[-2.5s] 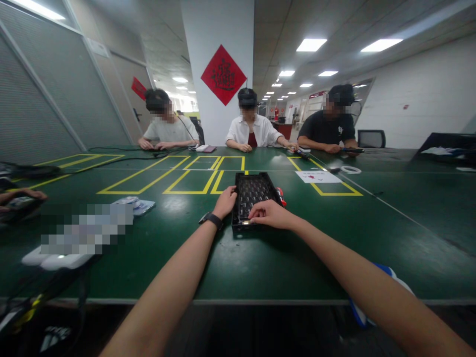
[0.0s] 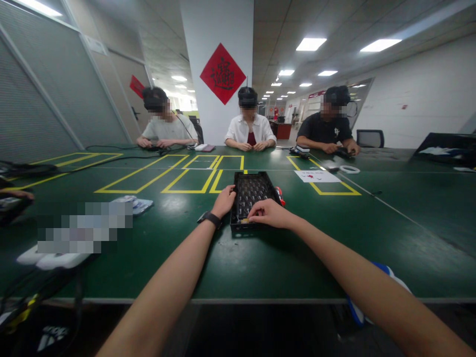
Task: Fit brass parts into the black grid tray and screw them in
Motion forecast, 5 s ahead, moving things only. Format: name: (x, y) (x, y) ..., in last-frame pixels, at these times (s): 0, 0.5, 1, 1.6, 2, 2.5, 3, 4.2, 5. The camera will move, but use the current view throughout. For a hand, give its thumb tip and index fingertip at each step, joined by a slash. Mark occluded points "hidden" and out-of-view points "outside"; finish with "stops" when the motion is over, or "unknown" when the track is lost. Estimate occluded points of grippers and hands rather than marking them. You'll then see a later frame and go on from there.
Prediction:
right hand: (250, 221)/(249, 220) (251, 222)/(250, 219) (250, 222)/(250, 220) (250, 221)/(250, 220) (251, 221)/(250, 220) (251, 221)/(250, 221) (252, 212)/(251, 212) (240, 215)/(239, 214) (242, 219)/(242, 220)

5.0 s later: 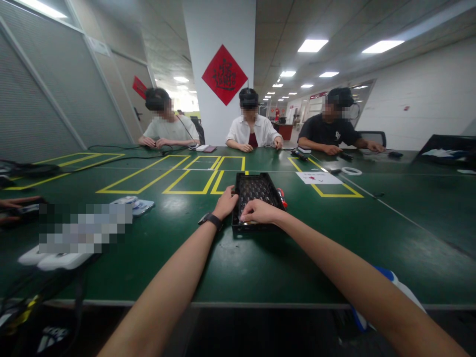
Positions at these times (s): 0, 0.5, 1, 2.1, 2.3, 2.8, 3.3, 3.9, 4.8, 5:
red and black screwdriver: (282, 197) (282, 197) (294, 185) (271, 185) (271, 185) (268, 184) (267, 187) (266, 186) stops
left hand: (235, 196)/(234, 186) (235, 196)/(237, 188) (237, 201)/(241, 191) (259, 211)/(254, 209) (257, 208)/(255, 212) (257, 209)/(255, 213) (239, 201)/(240, 191) (240, 201)/(246, 198) (257, 211)/(253, 211) (256, 209)/(255, 212)
right hand: (243, 221)/(243, 222) (275, 194)/(277, 195) (287, 178)/(282, 189) (270, 183)/(264, 185) (267, 185)/(261, 185) stops

